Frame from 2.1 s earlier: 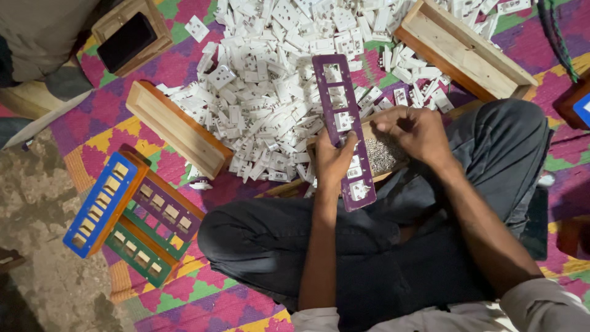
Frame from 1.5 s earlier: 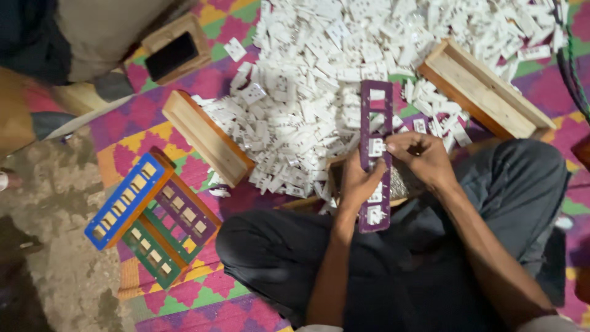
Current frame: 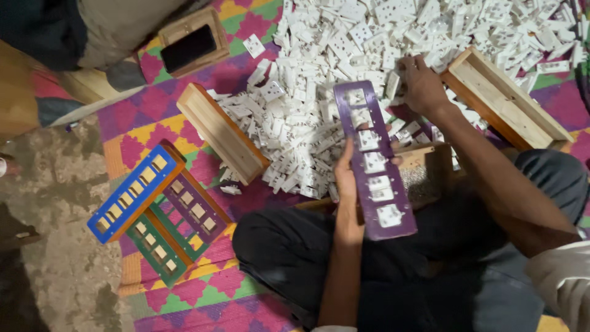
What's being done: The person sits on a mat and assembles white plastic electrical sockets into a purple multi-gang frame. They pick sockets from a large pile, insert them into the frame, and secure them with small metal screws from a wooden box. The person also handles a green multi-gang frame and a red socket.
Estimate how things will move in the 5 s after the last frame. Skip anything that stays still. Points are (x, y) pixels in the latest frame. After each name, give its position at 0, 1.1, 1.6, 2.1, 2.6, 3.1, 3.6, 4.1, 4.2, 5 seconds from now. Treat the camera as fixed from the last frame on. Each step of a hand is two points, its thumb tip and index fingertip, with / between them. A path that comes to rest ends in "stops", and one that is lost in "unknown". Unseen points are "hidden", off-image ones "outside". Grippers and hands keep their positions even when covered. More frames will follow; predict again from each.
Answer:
purple multi-gang frame: (373, 160) (393, 155) (401, 161) (404, 161) (412, 160) (395, 156) (402, 162) (406, 164) (406, 163) (401, 161)
white plastic switch module: hidden (396, 124) (408, 131) (410, 132) (421, 133) (396, 125) (407, 132) (415, 140) (415, 138) (406, 132)
left hand: (352, 132)/(382, 124) (370, 137)/(410, 131) (381, 139)/(417, 136) (383, 140)/(420, 136) (398, 139)/(428, 143) (376, 134)/(406, 136) (388, 139)/(413, 141) (402, 145)/(413, 138) (401, 144)/(412, 137) (385, 137)/(418, 138)
right hand: (405, 88)/(401, 63) (393, 203)/(387, 194) (430, 136)/(429, 136) (425, 138)/(420, 133) (439, 126)/(422, 129) (426, 188)/(436, 180) (436, 165)/(434, 159) (426, 145)/(422, 141) (427, 144)/(423, 141) (455, 125)/(434, 150)

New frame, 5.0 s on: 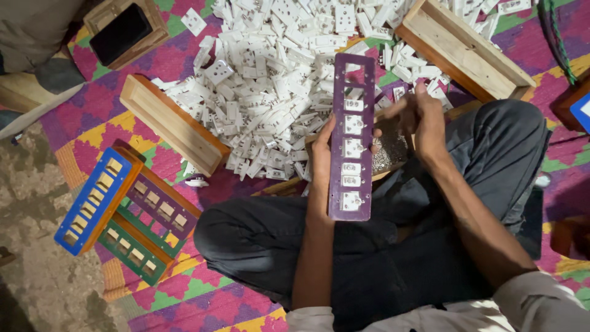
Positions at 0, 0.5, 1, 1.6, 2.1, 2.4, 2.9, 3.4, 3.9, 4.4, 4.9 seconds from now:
purple multi-gang frame: (352, 137) (336, 153) (342, 149) (334, 142) (346, 148) (346, 148) (348, 147) (356, 147) (360, 146) (358, 146) (363, 145)
white plastic switch module: (354, 105) (340, 117) (347, 118) (337, 111) (354, 117) (353, 118) (356, 117) (365, 119) (370, 118) (367, 117) (373, 117)
white plastic switch module: hidden hidden hidden (339, 97) (356, 105) (357, 105) (359, 105) (369, 107) (374, 106) (370, 106) (377, 106)
left hand: (333, 114)/(366, 111) (313, 120)/(343, 108) (323, 120)/(354, 108) (310, 112)/(349, 108) (325, 117)/(360, 113) (326, 116)/(365, 112) (328, 117)/(369, 113) (342, 118)/(371, 114) (346, 119)/(375, 115) (346, 118)/(369, 120) (355, 119)/(378, 111)
right hand: (407, 91)/(390, 120) (372, 76)/(390, 63) (385, 84)/(385, 86) (361, 177)/(358, 170) (376, 131)/(379, 134) (374, 142)/(373, 140) (380, 114)/(374, 106) (390, 98)/(383, 115) (391, 100)/(387, 114) (385, 98)/(377, 114) (394, 99)/(373, 115)

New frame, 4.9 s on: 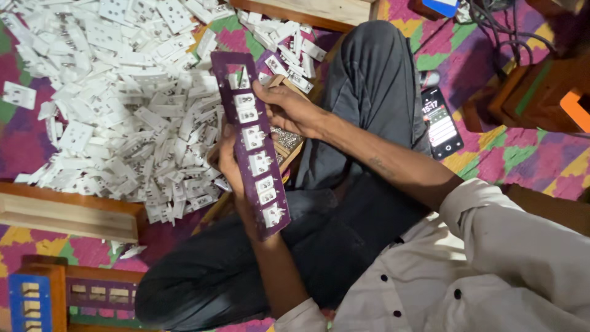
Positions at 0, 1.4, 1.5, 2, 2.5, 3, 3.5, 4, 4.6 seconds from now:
purple multi-gang frame: (254, 147) (254, 149) (255, 150) (252, 146) (233, 153) (244, 152) (253, 156) (249, 156) (238, 161)
white plastic switch module: (247, 114) (248, 121) (249, 121) (245, 117) (221, 122) (231, 120) (238, 124) (233, 125) (222, 129)
white plastic switch module: (244, 101) (244, 107) (246, 108) (243, 103) (216, 110) (228, 108) (236, 111) (230, 110) (217, 116)
left hand: (226, 129)/(247, 107) (224, 130)/(254, 115) (225, 129)/(253, 114) (219, 129)/(250, 110) (194, 137)/(217, 110) (208, 134)/(238, 114) (217, 134)/(243, 111) (208, 137)/(239, 113) (194, 141)/(234, 118)
right hand: (258, 85)/(250, 110) (258, 91)/(254, 107) (258, 90)/(253, 107) (252, 89)/(251, 108) (299, 141)/(292, 128) (292, 125)/(282, 123) (253, 106)/(250, 106) (249, 105)/(250, 105) (245, 121)/(244, 112)

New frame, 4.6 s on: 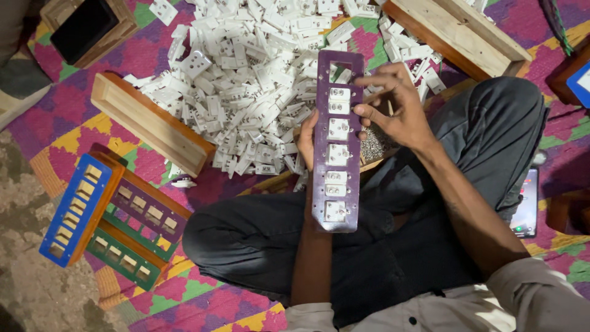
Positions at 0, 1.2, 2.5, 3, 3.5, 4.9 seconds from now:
purple multi-gang frame: (337, 141) (317, 143) (331, 132) (329, 132) (318, 135) (316, 151)
white plastic switch module: (338, 107) (307, 106) (328, 102) (326, 101) (313, 102) (308, 116)
white plastic switch module: (340, 94) (305, 94) (327, 91) (325, 90) (310, 90) (305, 105)
left hand: (310, 108)/(353, 102) (284, 105)/(311, 93) (305, 98)/(330, 89) (302, 98)/(325, 91) (310, 109)/(302, 92) (285, 121)/(317, 97)
right hand: (359, 109)/(363, 101) (374, 90)/(378, 79) (507, 230)/(513, 218) (523, 175)/(548, 167) (477, 66)/(479, 63) (362, 56)/(345, 70)

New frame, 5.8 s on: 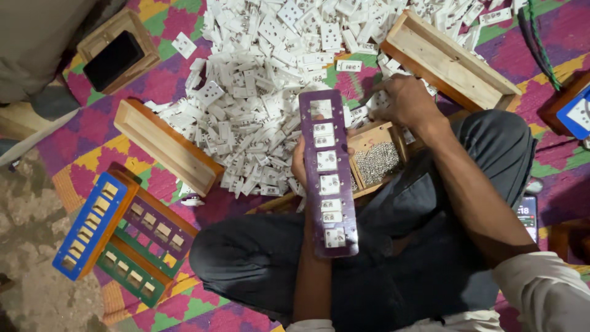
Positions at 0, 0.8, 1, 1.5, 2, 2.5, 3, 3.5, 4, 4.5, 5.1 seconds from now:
purple multi-gang frame: (328, 172) (327, 169) (320, 167) (338, 172) (345, 175) (346, 175) (345, 172) (341, 170) (341, 171) (335, 169) (324, 166)
white plastic switch module: (324, 141) (327, 137) (316, 137) (338, 142) (348, 145) (348, 145) (349, 144) (341, 139) (342, 141) (330, 139) (315, 137)
white plastic switch module: (323, 129) (328, 126) (314, 126) (338, 130) (349, 134) (350, 134) (350, 132) (341, 127) (341, 129) (329, 128) (311, 126)
white square socket: hidden (330, 106) (312, 105) (340, 110) (353, 113) (354, 112) (354, 111) (342, 109) (343, 111) (326, 108) (305, 107)
left hand: (297, 141)/(324, 122) (304, 130)/(336, 121) (289, 131)/(320, 117) (313, 133)/(347, 121) (324, 135)/(359, 123) (325, 135)/(359, 125) (324, 135)/(357, 122) (319, 130)/(351, 122) (319, 131)/(351, 123) (306, 132)/(337, 120) (288, 135)/(308, 114)
right hand: (375, 117)/(371, 97) (363, 122)/(361, 121) (359, 185)/(356, 180) (363, 127)/(365, 126) (366, 120)/(360, 118) (371, 118)/(361, 115) (375, 112)/(367, 103) (369, 165)/(369, 152) (383, 153)/(376, 145) (380, 136)/(377, 131) (377, 176)/(381, 164)

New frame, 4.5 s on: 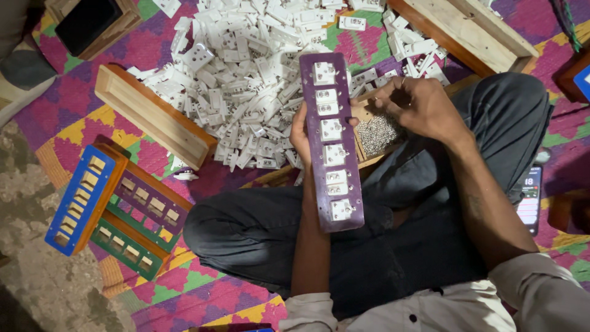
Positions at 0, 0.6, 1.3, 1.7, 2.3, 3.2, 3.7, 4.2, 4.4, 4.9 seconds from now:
purple multi-gang frame: (332, 142) (319, 139) (350, 149) (343, 149) (339, 147) (285, 62) (291, 64) (293, 63) (294, 61) (273, 48)
white plastic switch module: (327, 109) (310, 107) (354, 116) (344, 114) (342, 111) (267, 27) (272, 30) (273, 29) (275, 27) hidden
white plastic switch module: (325, 96) (306, 94) (355, 104) (345, 101) (344, 99) (295, 48) (266, 18) hidden hidden hidden
white square socket: (324, 73) (299, 71) (358, 83) (348, 80) (346, 78) hidden hidden hidden hidden hidden
left hand: (301, 101)/(335, 87) (281, 104)/(302, 80) (333, 104)/(362, 98) (320, 102)/(357, 94) (318, 101)/(357, 96) (320, 94)/(303, 85) (322, 101)/(307, 89) (322, 100)/(307, 86) (324, 98)/(310, 85) (318, 101)/(303, 91)
right hand: (381, 106)/(378, 100) (376, 148)/(380, 136) (376, 87)/(371, 83) (363, 96)/(371, 89) (369, 95)/(373, 81) (330, 162)/(336, 153) (342, 127)/(335, 125) (347, 113)/(347, 125) (347, 112)/(348, 125) (362, 138)/(367, 131)

